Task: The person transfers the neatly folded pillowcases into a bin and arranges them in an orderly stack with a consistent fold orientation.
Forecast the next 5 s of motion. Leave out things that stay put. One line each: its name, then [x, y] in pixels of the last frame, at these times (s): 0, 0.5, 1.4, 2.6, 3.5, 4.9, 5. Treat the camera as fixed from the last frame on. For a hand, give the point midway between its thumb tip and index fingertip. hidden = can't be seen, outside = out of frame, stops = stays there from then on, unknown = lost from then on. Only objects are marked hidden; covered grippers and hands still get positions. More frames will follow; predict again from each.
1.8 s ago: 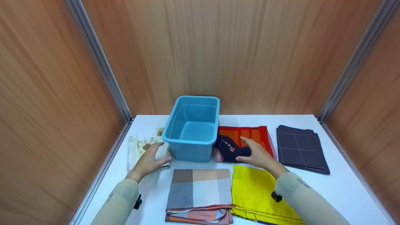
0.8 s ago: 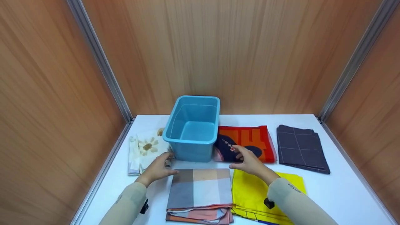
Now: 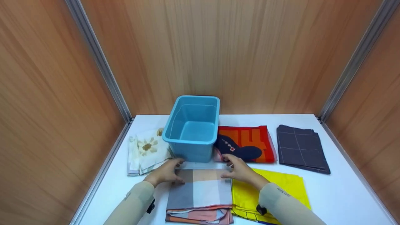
grey, white and peach plaid pillowcase: [199, 195] [199, 195] [199, 194] [199, 190] [200, 187] [215, 163] [216, 161]
left hand: [183, 171] [182, 174] [180, 179] [185, 167] [191, 164] [184, 162] [184, 159]
right hand: [218, 165] [215, 171] [215, 177] [212, 169] [203, 170] [221, 150] [222, 147]

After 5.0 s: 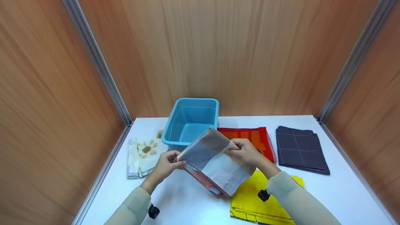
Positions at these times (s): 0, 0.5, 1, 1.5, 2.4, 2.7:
grey, white and peach plaid pillowcase: [215, 162] [213, 152] [212, 146] [212, 148] [202, 140] [199, 133]
left hand: [183, 161] [191, 161] [192, 148] [194, 145] [184, 133] [181, 127]
right hand: [221, 149] [224, 139] [225, 134] [224, 134] [216, 136] [216, 127]

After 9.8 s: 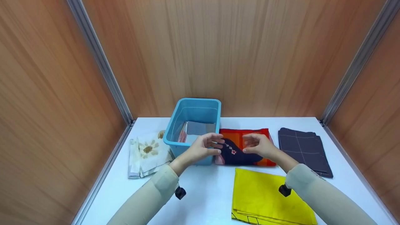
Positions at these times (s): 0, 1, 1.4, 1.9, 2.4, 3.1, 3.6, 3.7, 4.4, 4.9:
yellow pillowcase: [270, 198] [270, 198] [270, 198] [270, 198] [270, 198] [268, 199] [268, 199] [267, 197] [265, 187] [259, 178]
left hand: [221, 144] [229, 169] [228, 176] [232, 180] [235, 182] [235, 183] [235, 182] [235, 182] [235, 176] [231, 169]
right hand: [239, 143] [244, 162] [245, 168] [246, 170] [244, 171] [243, 176] [243, 176] [243, 174] [252, 159] [258, 149]

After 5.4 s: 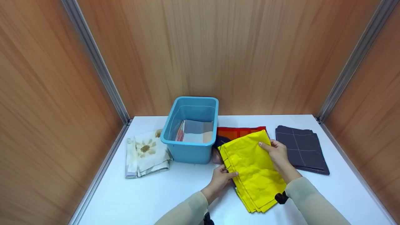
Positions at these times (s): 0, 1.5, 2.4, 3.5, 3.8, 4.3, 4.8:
yellow pillowcase: [253, 170] [247, 174] [247, 166] [249, 156] [246, 154] [239, 148] [230, 141]
left hand: [234, 169] [228, 162] [229, 159] [231, 148] [228, 144] [219, 137] [211, 131]
right hand: [258, 142] [255, 160] [257, 155] [261, 145] [259, 144] [253, 141] [246, 135]

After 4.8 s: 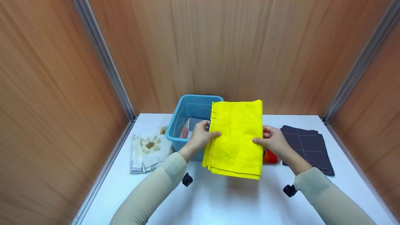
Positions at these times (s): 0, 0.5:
yellow pillowcase: [235, 139] [226, 131]
left hand: [215, 129] [206, 121]
right hand: [250, 134] [241, 125]

